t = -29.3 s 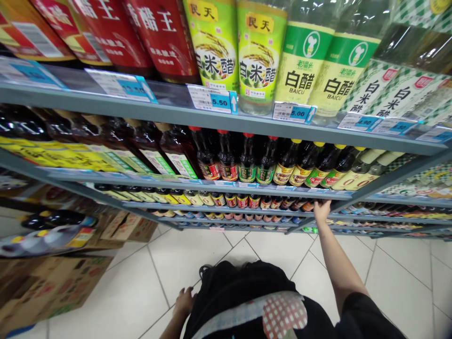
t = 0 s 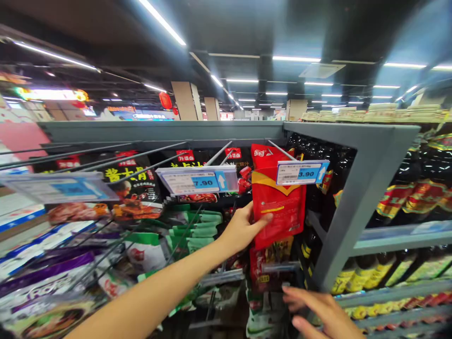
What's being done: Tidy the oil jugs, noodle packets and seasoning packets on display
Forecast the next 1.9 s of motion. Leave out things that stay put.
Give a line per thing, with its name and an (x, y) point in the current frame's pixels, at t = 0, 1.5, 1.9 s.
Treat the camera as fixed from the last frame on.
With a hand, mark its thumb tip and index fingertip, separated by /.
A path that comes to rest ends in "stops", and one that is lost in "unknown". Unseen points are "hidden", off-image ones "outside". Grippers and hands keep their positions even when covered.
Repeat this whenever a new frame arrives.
red braised pork seasoning packet: (278, 196) (273, 262) (275, 213)
left hand: (272, 216)/(273, 208) (249, 235)/(248, 226) (261, 198)/(258, 193)
right hand: (290, 315)/(281, 287) (267, 305)/(257, 295) (271, 307)/(267, 276)

